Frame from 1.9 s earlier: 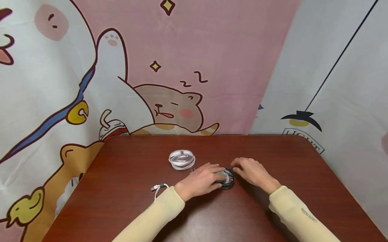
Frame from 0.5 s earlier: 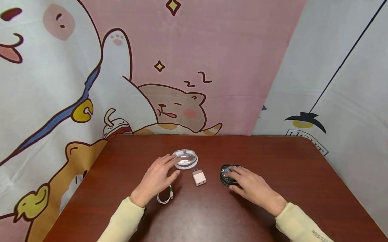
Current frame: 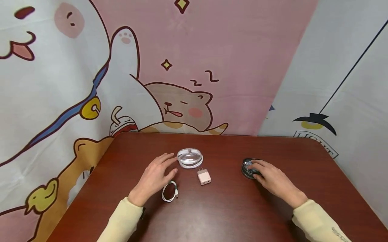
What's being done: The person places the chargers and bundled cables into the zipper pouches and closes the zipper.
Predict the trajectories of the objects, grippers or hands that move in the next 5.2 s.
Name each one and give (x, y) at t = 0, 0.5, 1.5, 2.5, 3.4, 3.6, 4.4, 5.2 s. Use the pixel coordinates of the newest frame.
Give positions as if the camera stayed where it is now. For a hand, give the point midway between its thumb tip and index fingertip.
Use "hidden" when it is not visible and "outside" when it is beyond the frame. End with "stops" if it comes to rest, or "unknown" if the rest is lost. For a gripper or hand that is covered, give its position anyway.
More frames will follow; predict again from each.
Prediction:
black-rimmed clear zipper pouch: (255, 169) (260, 164) stops
white-rimmed clear zipper pouch: (190, 158) (190, 158) (193, 158) (191, 157) (211, 170) (215, 172) (200, 164) (172, 161)
left hand: (181, 165) (183, 166) (200, 157) (194, 151) (207, 162) (208, 164) (194, 157) (168, 152)
right hand: (255, 173) (261, 169) (243, 183) (231, 178) (228, 165) (233, 168) (223, 168) (186, 192)

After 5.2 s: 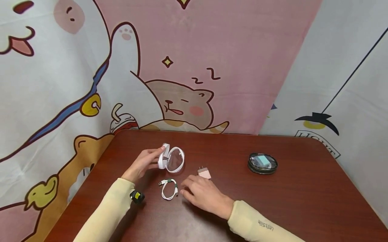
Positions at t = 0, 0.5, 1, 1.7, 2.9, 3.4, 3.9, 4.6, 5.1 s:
white-rimmed clear zipper pouch: (172, 159) (171, 162) (174, 164) (177, 170) (180, 181) (182, 181) stops
coiled white cable: (169, 189) (168, 189) (177, 196) (183, 192) (184, 186) (186, 184) stops
left hand: (168, 150) (167, 153) (171, 156) (175, 162) (179, 171) stops
right hand: (186, 190) (177, 199) (185, 202) (191, 199) (191, 188) (196, 188) (197, 186) (206, 173) (207, 176)

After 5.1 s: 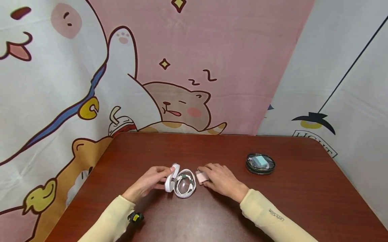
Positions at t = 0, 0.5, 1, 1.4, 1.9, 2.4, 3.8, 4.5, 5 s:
white-rimmed clear zipper pouch: (182, 182) (182, 181) (182, 182) (181, 182) (180, 181) (181, 181) (189, 180) (202, 181) (203, 182)
pink wall charger: (202, 176) (202, 176) (196, 176) (189, 178) (183, 184) (184, 185) (191, 183) (202, 184) (202, 185)
left hand: (178, 171) (178, 172) (178, 172) (178, 172) (178, 171) (178, 172) (193, 177) (202, 175) (202, 178)
right hand: (205, 177) (206, 176) (199, 176) (193, 179) (188, 184) (189, 186) (214, 178) stops

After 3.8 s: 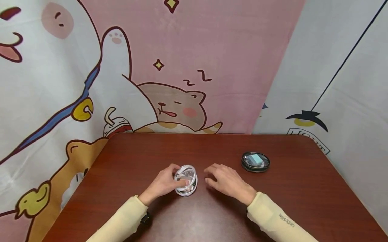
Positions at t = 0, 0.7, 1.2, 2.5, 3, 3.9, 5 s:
white-rimmed clear zipper pouch: (186, 180) (198, 181) (199, 181) (198, 181) (197, 181) (204, 179) (206, 174)
pink wall charger: (187, 183) (198, 183) (198, 184) (199, 184) (199, 183) (208, 179) (210, 172)
left hand: (188, 177) (198, 174) (197, 177) (202, 185) (197, 185) (207, 184) (211, 177)
right hand: (210, 177) (208, 176) (209, 177) (216, 185) (218, 182) (224, 177) (221, 182)

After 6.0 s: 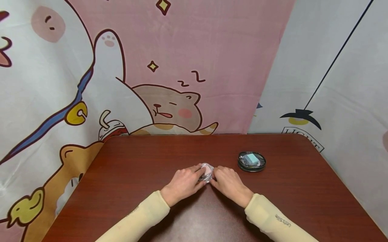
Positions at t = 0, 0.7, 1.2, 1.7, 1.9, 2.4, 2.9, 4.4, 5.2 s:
pink wall charger: (207, 171) (208, 172) (207, 174) (207, 174) (206, 175) (205, 176) (203, 176) stops
left hand: (210, 176) (209, 179) (208, 182) (206, 182) (206, 183) (203, 182) (205, 183) (205, 188) (201, 186)

